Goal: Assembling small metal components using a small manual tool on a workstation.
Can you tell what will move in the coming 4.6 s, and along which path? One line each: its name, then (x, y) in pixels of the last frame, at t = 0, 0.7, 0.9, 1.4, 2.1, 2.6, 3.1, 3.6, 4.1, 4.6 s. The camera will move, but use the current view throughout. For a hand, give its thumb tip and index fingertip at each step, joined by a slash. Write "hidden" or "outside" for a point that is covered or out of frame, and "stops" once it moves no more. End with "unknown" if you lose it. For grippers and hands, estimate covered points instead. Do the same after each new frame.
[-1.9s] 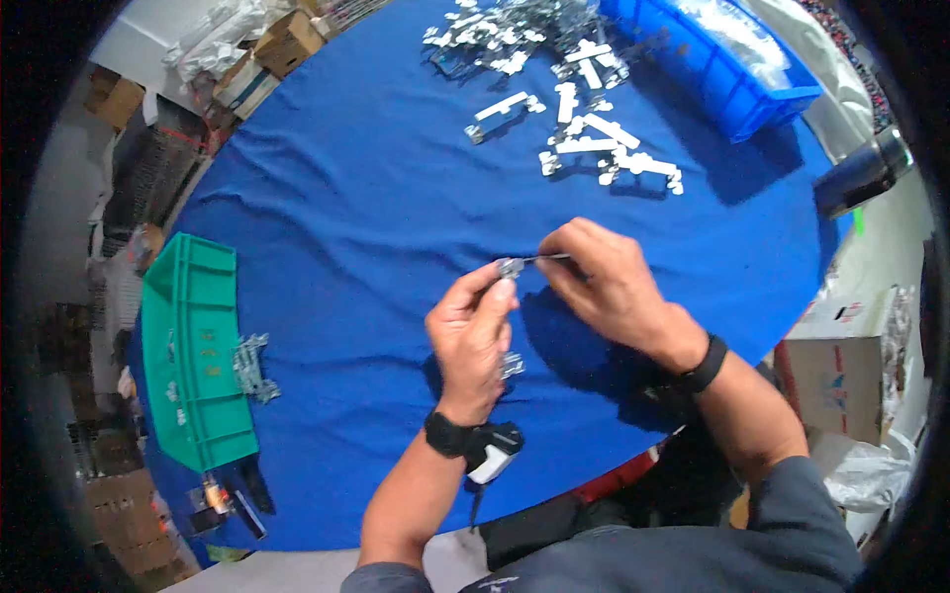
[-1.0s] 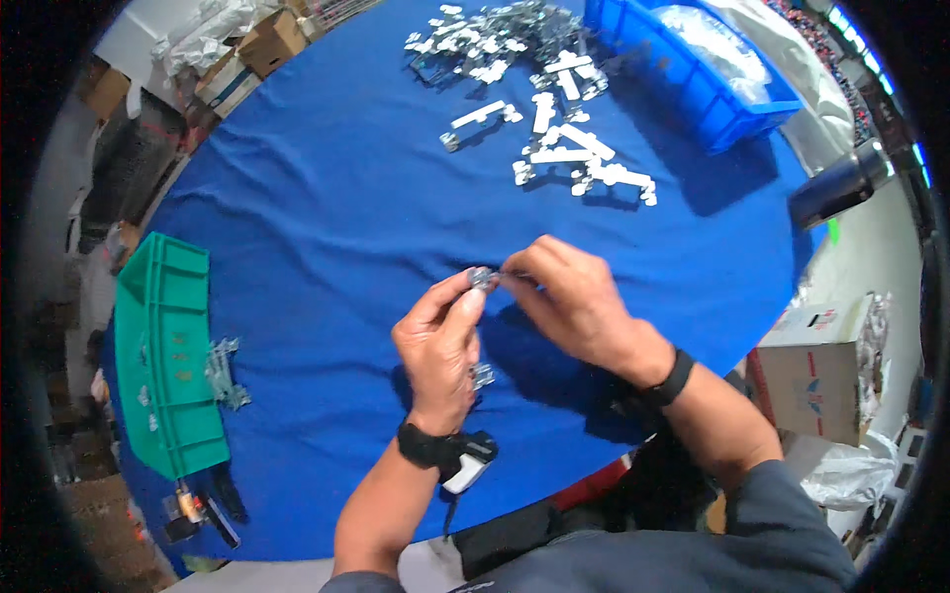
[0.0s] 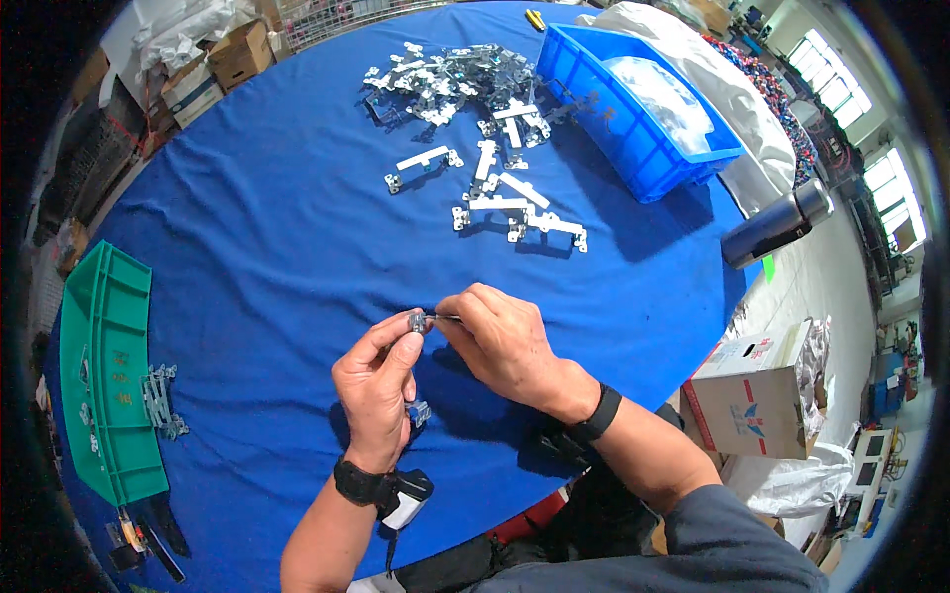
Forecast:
right hand: (443, 326)/(452, 316) (445, 326)/(455, 319) (444, 326)/(456, 319) (448, 326)/(453, 318) (450, 326)/(460, 316) (441, 329)/(456, 319) (441, 331)/(456, 323) (437, 329)/(467, 328) stops

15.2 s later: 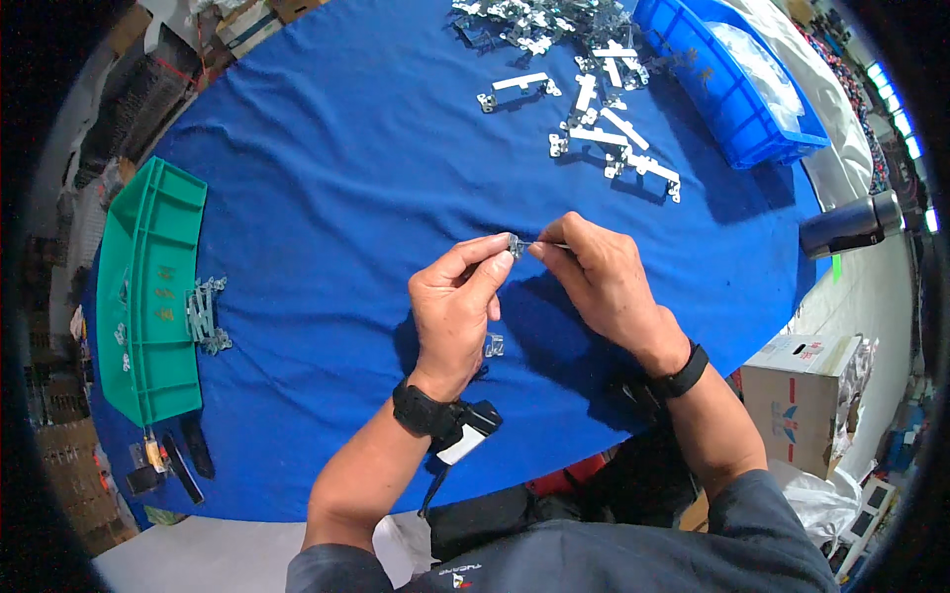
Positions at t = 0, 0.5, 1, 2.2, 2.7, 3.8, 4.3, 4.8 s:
thin metal hand tool: (555, 246) (557, 246) (536, 247) (555, 249) (540, 243) (537, 243) (545, 245) (559, 247)

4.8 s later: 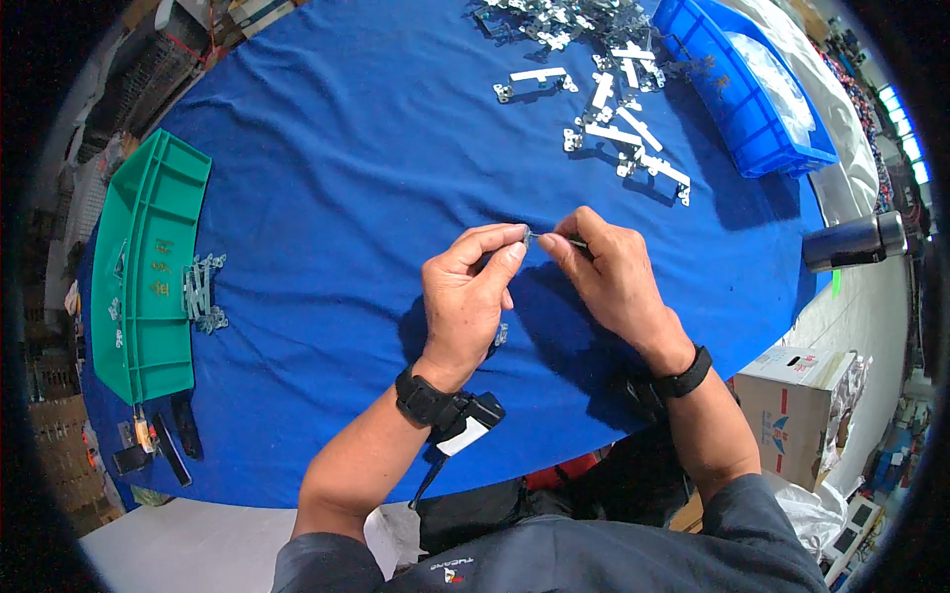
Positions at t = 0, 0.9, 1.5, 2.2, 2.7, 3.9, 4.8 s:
thin metal hand tool: (568, 240) (543, 234) (564, 238) (560, 236) (557, 237) (565, 241) (545, 235)

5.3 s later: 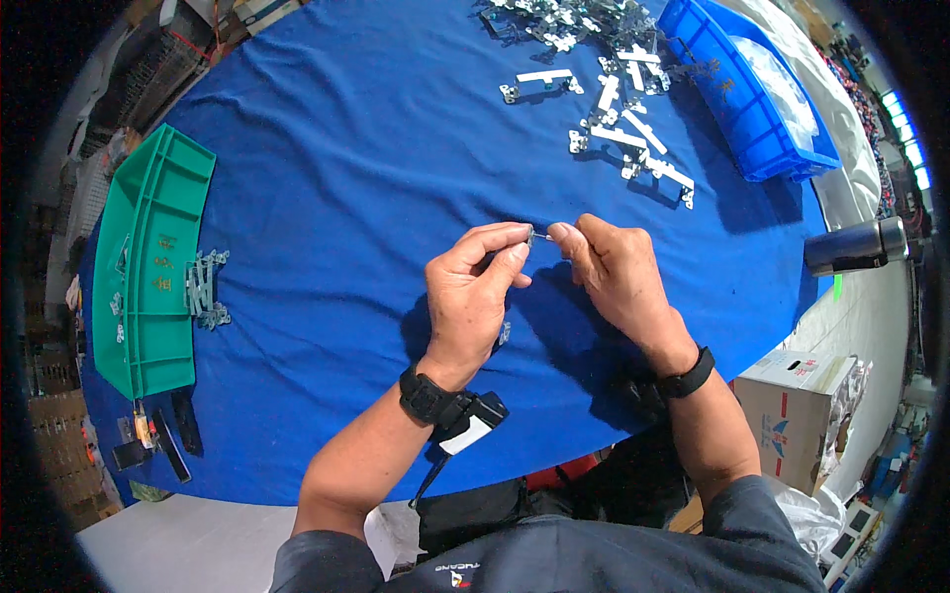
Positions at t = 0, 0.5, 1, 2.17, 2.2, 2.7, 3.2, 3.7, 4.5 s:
thin metal hand tool: (549, 237) (572, 239) (571, 239) (568, 239) (569, 239) (552, 235) (565, 242) (567, 245) (560, 241)

